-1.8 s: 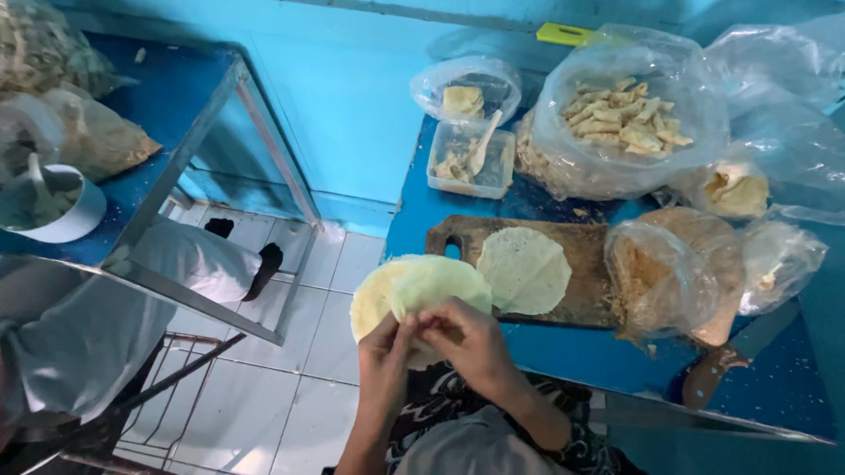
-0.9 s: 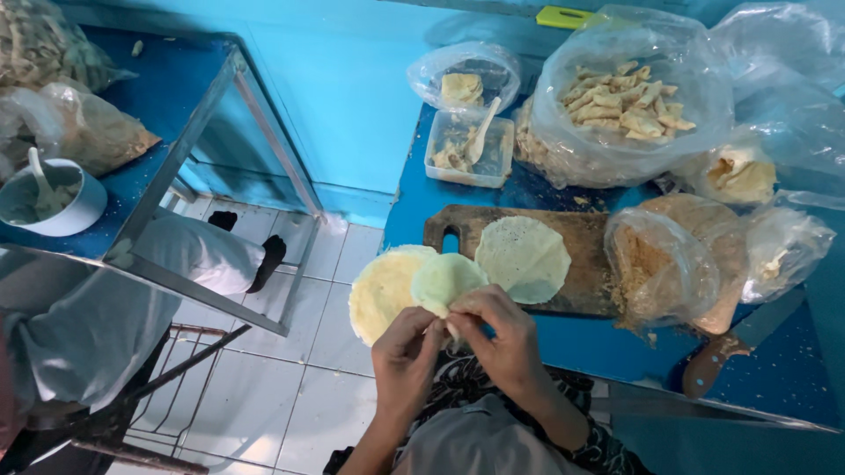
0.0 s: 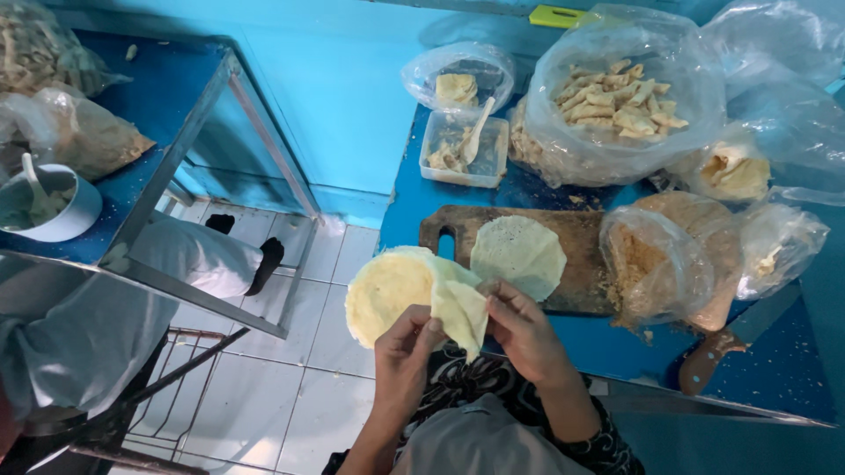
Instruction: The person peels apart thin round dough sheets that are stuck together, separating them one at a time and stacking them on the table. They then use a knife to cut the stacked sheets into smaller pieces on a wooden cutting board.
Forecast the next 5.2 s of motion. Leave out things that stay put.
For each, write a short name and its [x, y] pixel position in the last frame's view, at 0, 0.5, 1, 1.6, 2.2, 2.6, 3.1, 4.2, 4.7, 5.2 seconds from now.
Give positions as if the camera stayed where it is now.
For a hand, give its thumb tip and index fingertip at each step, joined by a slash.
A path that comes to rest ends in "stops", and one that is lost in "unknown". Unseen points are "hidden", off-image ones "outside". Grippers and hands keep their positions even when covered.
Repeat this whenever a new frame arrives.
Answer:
thin round dough sheet: [458, 306] [481, 303] [465, 325] [533, 289] [528, 276] [518, 223] [512, 254] stops
thin round dough sheet: hidden hidden hidden hidden hidden hidden hidden [417, 286] [443, 268] [540, 265]
thin round dough sheet: hidden hidden [455, 327] [423, 286] [405, 299] [405, 299] [405, 299] [401, 298] [400, 282] [425, 216]
left hand: [439, 322]/[447, 323] [439, 322]/[443, 327] [424, 314]/[423, 315] [383, 293]/[374, 284] [504, 268]/[506, 249] [491, 251]/[494, 246] [472, 284]/[478, 273] [360, 319]/[360, 302] [438, 326]/[404, 271] [424, 222]/[426, 203]
right hand: [492, 295]/[478, 297] [494, 305]/[488, 284] [509, 295]/[507, 295] [572, 283]/[547, 259] [547, 250]/[540, 227] [543, 245]/[542, 237] [555, 289]/[533, 283] [448, 317]/[444, 304] [470, 262]/[465, 271] [577, 233]/[554, 214]

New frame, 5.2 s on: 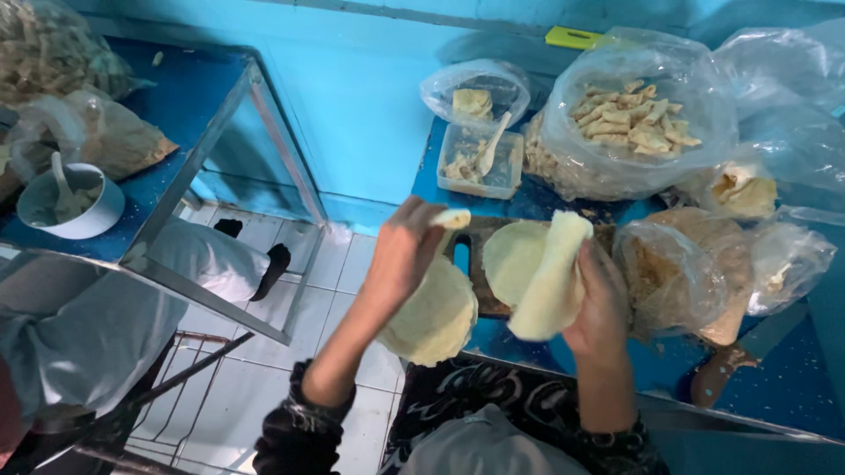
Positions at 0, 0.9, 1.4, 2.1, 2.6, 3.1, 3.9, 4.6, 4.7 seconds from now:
thin round dough sheet: [552, 277] [580, 331] [456, 292] [464, 292] [471, 292] [492, 315] [322, 297] [531, 268] [528, 268]
thin round dough sheet: hidden hidden hidden hidden hidden hidden [446, 286] [433, 308] [433, 308]
thin round dough sheet: [446, 224] [432, 255] [418, 304] stops
left hand: [440, 231]/[442, 212] [419, 294]/[431, 277] [382, 294]/[435, 268] [400, 298]/[452, 273] [445, 320]/[460, 283] [448, 318]/[453, 276] [273, 307]/[293, 278] [492, 256]/[499, 249] [490, 261]/[496, 243]
right hand: [590, 246]/[566, 227] [616, 303]/[591, 287] [455, 336]/[445, 316] [466, 319]/[456, 317] [480, 316]/[470, 314] [511, 289]/[504, 285] [442, 313]/[443, 302] [550, 269]/[556, 241] [557, 272]/[563, 244]

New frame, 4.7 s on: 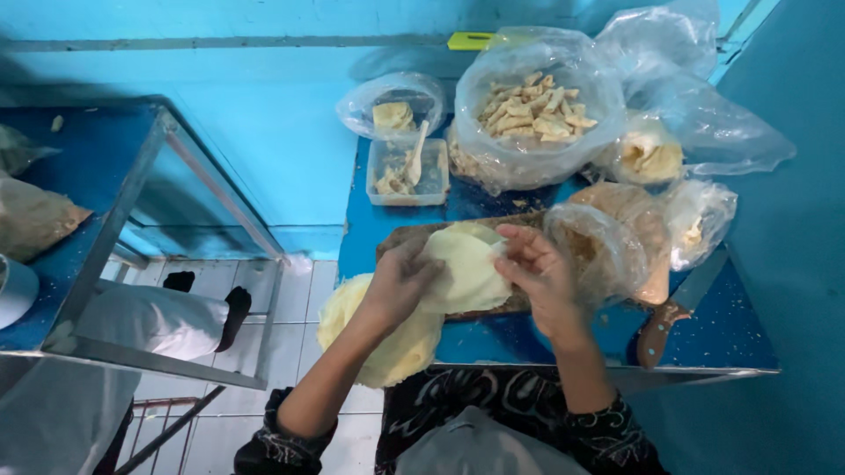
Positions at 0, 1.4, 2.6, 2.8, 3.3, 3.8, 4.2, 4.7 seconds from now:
thin round dough sheet: [383, 331] [383, 331] [374, 327] [375, 323] [423, 262] [401, 321] [395, 309] [397, 298]
left hand: [438, 266]/[441, 247] [455, 318]/[468, 294] [309, 347]/[314, 328] [323, 349]/[326, 331] [335, 343]/[333, 332] [352, 320]/[405, 294] [354, 324]/[401, 291] [420, 330]/[393, 295]
right hand: [502, 264]/[504, 237] [471, 233]/[467, 224] [423, 333]/[415, 328] [418, 367]/[412, 352] [468, 254]/[453, 253] [425, 321]/[419, 308] [429, 334]/[425, 316] [435, 310]/[434, 303]

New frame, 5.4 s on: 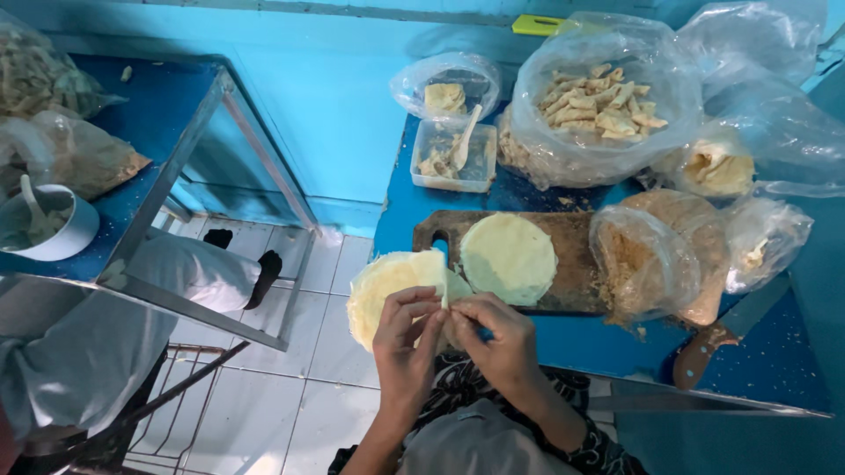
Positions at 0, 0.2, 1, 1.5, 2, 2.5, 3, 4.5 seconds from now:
thin round dough sheet: [446, 290] [449, 294] [481, 302] [427, 302] [416, 320] [428, 310] [429, 301] [420, 322]
left hand: [443, 314]/[440, 304] [439, 317]/[438, 313] [435, 328]/[444, 305] [392, 326]/[397, 323] [405, 334]/[404, 310] [425, 330]/[419, 313] [427, 326]/[406, 295] [425, 329]/[422, 320]
right hand: [459, 315]/[458, 305] [460, 307]/[456, 302] [489, 262]/[478, 252] [436, 272]/[434, 248] [434, 328]/[433, 317] [445, 321]/[443, 314] [468, 313]/[462, 301] [456, 337]/[453, 312]

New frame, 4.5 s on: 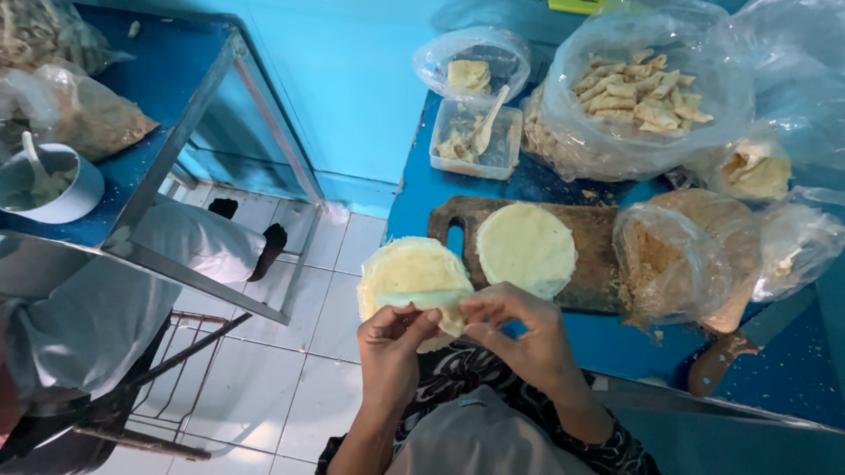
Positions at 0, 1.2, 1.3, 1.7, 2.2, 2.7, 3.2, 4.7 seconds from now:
thin round dough sheet: [429, 309] [510, 264] [525, 260] [607, 267] [532, 268] [519, 238] [518, 252] [534, 232]
thin round dough sheet: hidden [458, 287] [455, 287] [430, 275] [424, 292] [424, 292] [424, 292] [461, 271]
left hand: [433, 316]/[431, 307] [418, 293]/[419, 282] [406, 287]/[407, 276] [402, 290]/[408, 261] [521, 270]/[515, 247] [486, 255]/[504, 245] [481, 291]/[499, 271] [424, 227]/[449, 247]
right hand: [466, 327]/[465, 301] [579, 239]/[551, 230] [598, 231]/[574, 225] [609, 235]/[605, 219] [560, 250]/[555, 217] [553, 266]/[549, 257] [565, 289]/[555, 274] [509, 257]/[486, 244]

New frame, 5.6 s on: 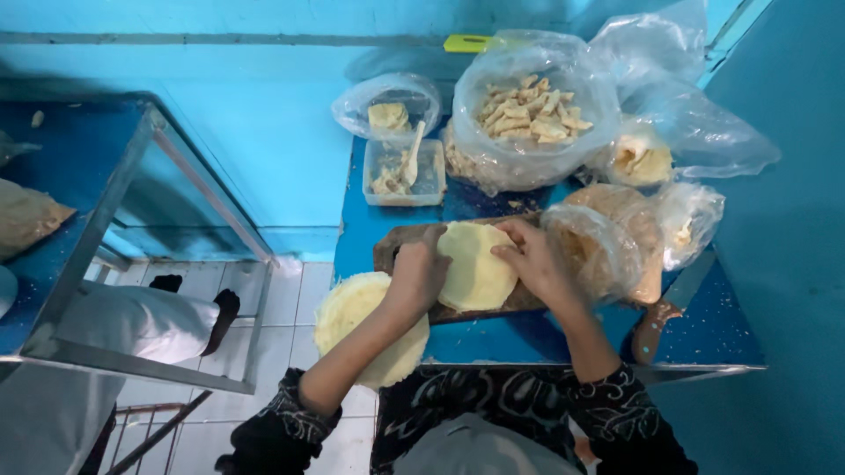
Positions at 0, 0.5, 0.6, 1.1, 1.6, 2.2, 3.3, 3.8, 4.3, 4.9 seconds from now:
thin round dough sheet: [370, 329] [370, 329] [370, 329] [374, 328] [432, 258] [467, 274] [463, 297] [438, 303] [458, 311] [461, 313]
left hand: [448, 259]/[444, 227] [424, 253]/[427, 234] [407, 249]/[407, 231] [287, 348]/[280, 337] [408, 358]/[397, 350] [443, 267]/[451, 235] [415, 303]/[446, 295] [389, 284]/[433, 294] [449, 332]/[448, 316] [421, 330]/[442, 320]
right hand: [494, 248]/[497, 229] [504, 242]/[510, 217] [490, 251]/[492, 225] [399, 329]/[393, 315] [463, 223]/[459, 222] [502, 251]/[481, 230] [498, 276]/[487, 201] [466, 324]/[462, 312] [475, 291]/[459, 291] [457, 341]/[460, 321]

